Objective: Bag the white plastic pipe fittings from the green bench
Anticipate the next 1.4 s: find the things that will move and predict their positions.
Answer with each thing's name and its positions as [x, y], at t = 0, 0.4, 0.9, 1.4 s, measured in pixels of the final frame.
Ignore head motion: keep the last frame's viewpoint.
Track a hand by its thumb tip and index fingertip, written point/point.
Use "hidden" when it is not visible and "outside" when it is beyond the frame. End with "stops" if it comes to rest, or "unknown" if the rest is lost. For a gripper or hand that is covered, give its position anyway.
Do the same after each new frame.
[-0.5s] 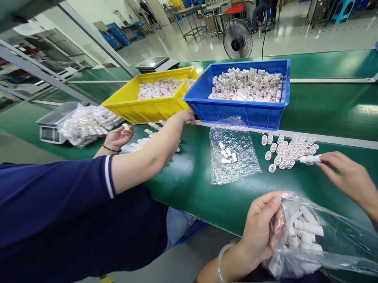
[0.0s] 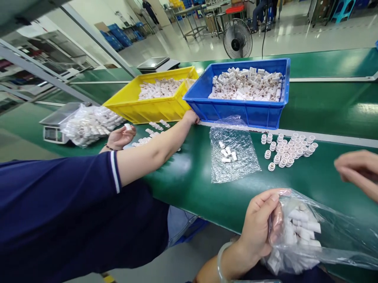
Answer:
small bunch of white pipe fittings: [311, 149] [310, 150] [321, 150] hidden
right hand: [338, 175]/[332, 169] [314, 153]/[313, 154] [327, 154]/[325, 152] [337, 195]/[322, 186]

